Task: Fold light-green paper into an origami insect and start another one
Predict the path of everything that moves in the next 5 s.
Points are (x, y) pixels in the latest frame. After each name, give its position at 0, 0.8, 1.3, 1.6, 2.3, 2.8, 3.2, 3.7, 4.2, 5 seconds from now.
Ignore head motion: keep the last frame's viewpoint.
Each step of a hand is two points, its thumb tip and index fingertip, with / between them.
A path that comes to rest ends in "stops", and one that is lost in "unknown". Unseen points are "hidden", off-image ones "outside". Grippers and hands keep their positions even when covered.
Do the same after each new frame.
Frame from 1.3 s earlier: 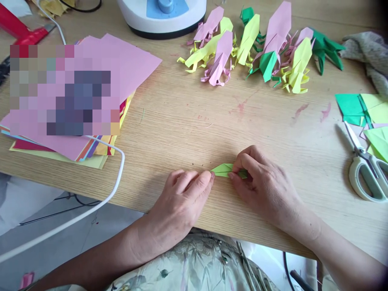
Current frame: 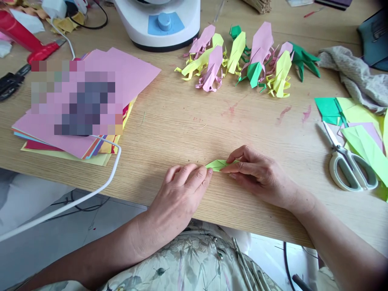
left hand: (202, 187)/(213, 172) (216, 191)/(221, 168) (220, 199)/(224, 171) (218, 203)/(224, 173) (219, 203)/(222, 170) (222, 207)/(223, 173) (222, 207)/(224, 172) (222, 205)/(220, 171) (209, 199)/(207, 172) (197, 183)/(200, 160)
right hand: (235, 175)/(220, 173) (239, 169)/(233, 173) (238, 169)/(234, 173) (240, 169)/(235, 172) (239, 169)/(233, 170) (237, 169)/(233, 170) (237, 168)/(232, 170) (231, 169)/(231, 170) (230, 169)/(231, 170) (240, 167)/(237, 164)

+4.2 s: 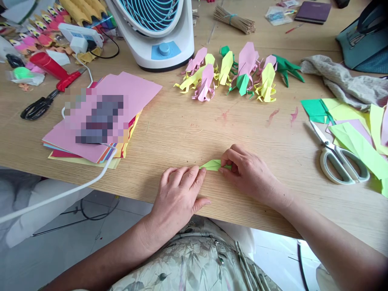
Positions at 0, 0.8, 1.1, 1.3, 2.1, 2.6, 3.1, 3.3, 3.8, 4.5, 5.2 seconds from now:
light-green folded origami paper: (216, 166) (218, 164) (219, 165) (221, 165) (229, 156) (215, 171) (221, 171) (221, 171) (221, 169) (223, 167) (225, 168)
left hand: (207, 197)/(204, 172) (194, 180)/(197, 160) (214, 168)/(212, 161) (214, 169)/(215, 161) (233, 163)/(230, 155) (218, 173)/(221, 172) (216, 173)/(220, 177) (217, 173)/(218, 175) (216, 176)/(220, 176) (223, 175)/(221, 180) (228, 175)/(225, 179)
right hand: (226, 168)/(226, 169) (233, 165)/(230, 162) (232, 165)/(230, 164) (237, 159)/(236, 159) (230, 161)/(235, 164) (247, 174)/(244, 169) (236, 178)/(231, 176) (234, 180)/(230, 175) (233, 180)/(226, 178) (233, 177)/(230, 180) (241, 180)/(238, 182)

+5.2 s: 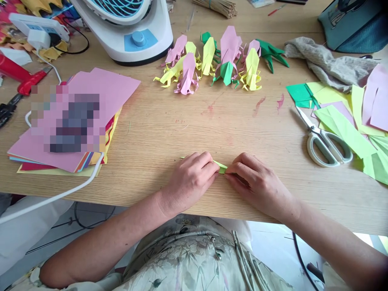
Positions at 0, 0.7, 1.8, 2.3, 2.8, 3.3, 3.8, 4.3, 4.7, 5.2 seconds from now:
light-green folded origami paper: (214, 163) (216, 165) (220, 166) (222, 167) (221, 167) (221, 166) (219, 166) (222, 168) (222, 168) (218, 166)
left hand: (218, 171)/(215, 174) (217, 172)/(218, 174) (218, 168)/(217, 173) (216, 167)/(216, 173) (219, 167)/(217, 173) (216, 168)/(217, 173) (213, 168)/(216, 172) (218, 167)/(219, 172) (219, 167)/(220, 170) (222, 166)/(221, 168)
right hand: (231, 175)/(229, 177) (236, 173)/(233, 174) (236, 171)/(234, 175) (242, 172)/(239, 176) (237, 172)/(236, 175) (236, 171)/(237, 176) (235, 172)/(237, 176) (236, 172)/(237, 176) (234, 172)/(235, 175) (242, 194)/(231, 175)

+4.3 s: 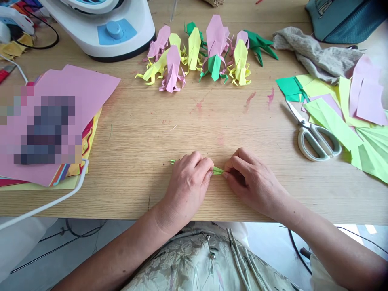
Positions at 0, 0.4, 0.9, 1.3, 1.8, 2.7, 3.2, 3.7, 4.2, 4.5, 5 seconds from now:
light-green folded origami paper: (214, 170) (214, 170) (210, 168) (210, 168) (216, 170) (217, 170) (217, 170) (217, 169) (207, 170) (210, 171) (205, 168)
right hand: (228, 173)/(229, 177) (227, 173)/(228, 177) (235, 196)/(223, 177) (229, 197)/(217, 174) (228, 197)/(220, 174) (229, 198)/(224, 173) (230, 195)/(228, 171) (229, 193)/(224, 172) (227, 194)/(221, 173) stops

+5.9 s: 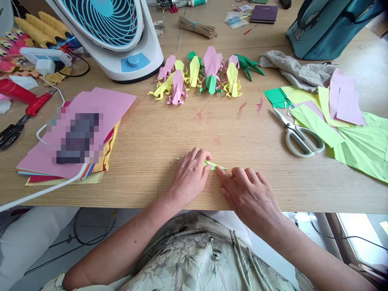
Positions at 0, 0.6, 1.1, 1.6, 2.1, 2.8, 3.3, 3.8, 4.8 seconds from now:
light-green folded origami paper: (207, 164) (210, 165) (208, 167) (207, 131) (196, 141) (195, 144) (202, 136) (194, 139) (199, 137)
left hand: (208, 165)/(211, 163) (210, 166)/(212, 165) (209, 170)/(211, 166) (215, 133)/(210, 137) (207, 125)/(212, 136) (209, 131)/(214, 143) (209, 136)/(214, 147) (208, 136)/(206, 152) (208, 137)/(212, 149)
right hand: (225, 187)/(218, 169) (239, 178)/(232, 164) (222, 171)/(223, 173) (215, 129)/(222, 133) (203, 122)/(211, 130) (205, 124)/(205, 130) (206, 121)/(218, 133) (201, 128)/(208, 135) (210, 115)/(213, 129)

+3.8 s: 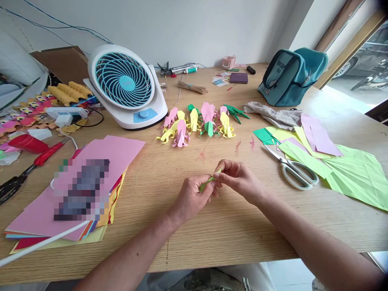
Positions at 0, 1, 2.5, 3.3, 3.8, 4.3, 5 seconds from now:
light-green folded origami paper: (206, 184) (209, 181) (207, 180) (205, 181) (204, 187) (205, 184) (205, 174)
left hand: (217, 179)/(217, 195) (218, 180)/(222, 191) (214, 179)/(206, 180) (209, 172)/(202, 180) (201, 165)/(195, 173) (188, 155)/(200, 166) (211, 174)/(205, 177)
right hand: (214, 177)/(218, 179) (219, 164)/(221, 173) (207, 185)/(215, 187) (209, 186)/(215, 191) (207, 190)/(216, 194) (207, 188)/(216, 192) (208, 180)/(216, 185)

